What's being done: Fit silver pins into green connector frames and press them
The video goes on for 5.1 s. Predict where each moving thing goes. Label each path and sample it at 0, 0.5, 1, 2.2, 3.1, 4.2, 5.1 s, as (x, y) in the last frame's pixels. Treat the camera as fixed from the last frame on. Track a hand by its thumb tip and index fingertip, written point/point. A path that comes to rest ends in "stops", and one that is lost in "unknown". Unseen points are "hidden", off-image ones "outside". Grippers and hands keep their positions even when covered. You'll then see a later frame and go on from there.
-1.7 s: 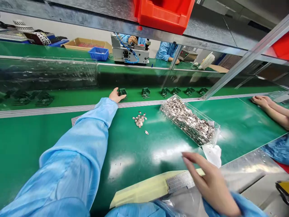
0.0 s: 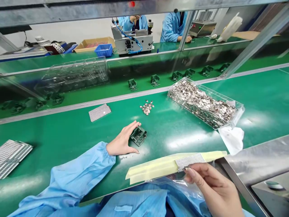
green connector frame: (139, 136) (157, 139) (156, 139) (170, 157) (171, 161) (171, 166) (209, 156)
small silver pin: (185, 169) (164, 162) (157, 161) hidden hidden hidden hidden
left hand: (139, 153)/(139, 123) (146, 147)/(151, 131) (149, 149)/(151, 150) (172, 167)/(171, 149) (170, 163)/(171, 153) (169, 167)/(171, 157) (221, 167)/(207, 151)
right hand: (189, 170)/(187, 172) (167, 161)/(165, 163) (159, 163)/(158, 165) (177, 164)/(176, 165) (175, 163)/(174, 164) (177, 167)/(178, 171) (200, 167)/(194, 172)

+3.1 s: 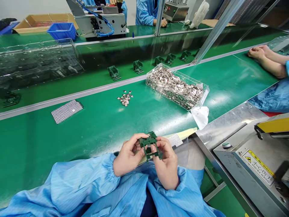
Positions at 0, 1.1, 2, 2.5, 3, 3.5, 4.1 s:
green connector frame: (150, 145) (149, 150) (182, 133) (179, 136) (179, 138) (183, 144) (184, 146)
left hand: (148, 148)/(149, 138) (148, 151)/(148, 142) (190, 140)/(180, 130) (185, 139)/(178, 129) (183, 141)/(178, 130) (181, 147)/(183, 136) (190, 151)/(188, 139)
right hand: (153, 146)/(153, 147) (153, 150)/(155, 153) (176, 145)/(171, 149) (172, 148)/(168, 154) (189, 152)/(184, 150) (185, 144)/(184, 149) (191, 156)/(202, 142)

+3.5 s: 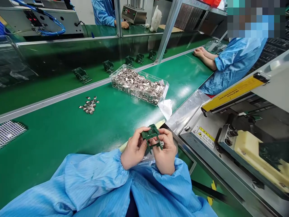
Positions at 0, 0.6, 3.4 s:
green connector frame: (274, 154) (274, 154) (60, 72)
left hand: (149, 140)/(150, 130) (154, 142)/(153, 131) (59, 66)/(56, 65)
right hand: (151, 137)/(152, 141) (156, 146)/(164, 131) unknown

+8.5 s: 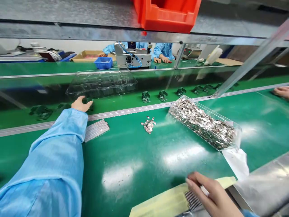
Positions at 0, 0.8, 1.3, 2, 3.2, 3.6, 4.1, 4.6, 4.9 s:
green connector frame: (88, 103) (126, 149) (133, 149) (178, 174) (182, 194) (194, 211) (219, 180) (221, 187) (219, 185)
left hand: (93, 97)/(85, 96) (126, 162)/(123, 132) (138, 157)/(132, 142) (185, 190)/(173, 164) (184, 194)/(182, 181) (196, 216)/(192, 196) (226, 191)/(214, 176) (232, 196)/(214, 175) (227, 191)/(213, 174)

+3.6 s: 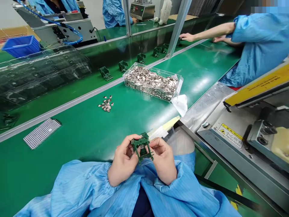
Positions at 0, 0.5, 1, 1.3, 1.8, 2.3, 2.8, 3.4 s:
green connector frame: (142, 148) (162, 120) (163, 124) (161, 124) (164, 126) (166, 129) (167, 139) outside
left hand: (144, 150)/(141, 140) (165, 125)/(159, 119) (167, 126)/(160, 119) (164, 125)/(159, 118) (163, 130)/(162, 122) (163, 132)/(162, 123) (165, 140)/(165, 130) outside
right hand: (144, 146)/(149, 148) (164, 135)/(161, 142) (160, 139)/(158, 147) (159, 146)/(161, 154) (169, 130)/(167, 130) (167, 131)/(167, 133) (174, 146)/(180, 131) outside

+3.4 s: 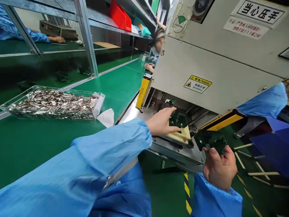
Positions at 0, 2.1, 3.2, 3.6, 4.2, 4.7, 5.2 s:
green connector frame: (210, 142) outside outside stops
left hand: (179, 130)/(177, 111) outside outside outside outside outside outside
right hand: (210, 147)/(220, 142) (44, 146)/(41, 142) outside outside outside outside outside/(18, 192)

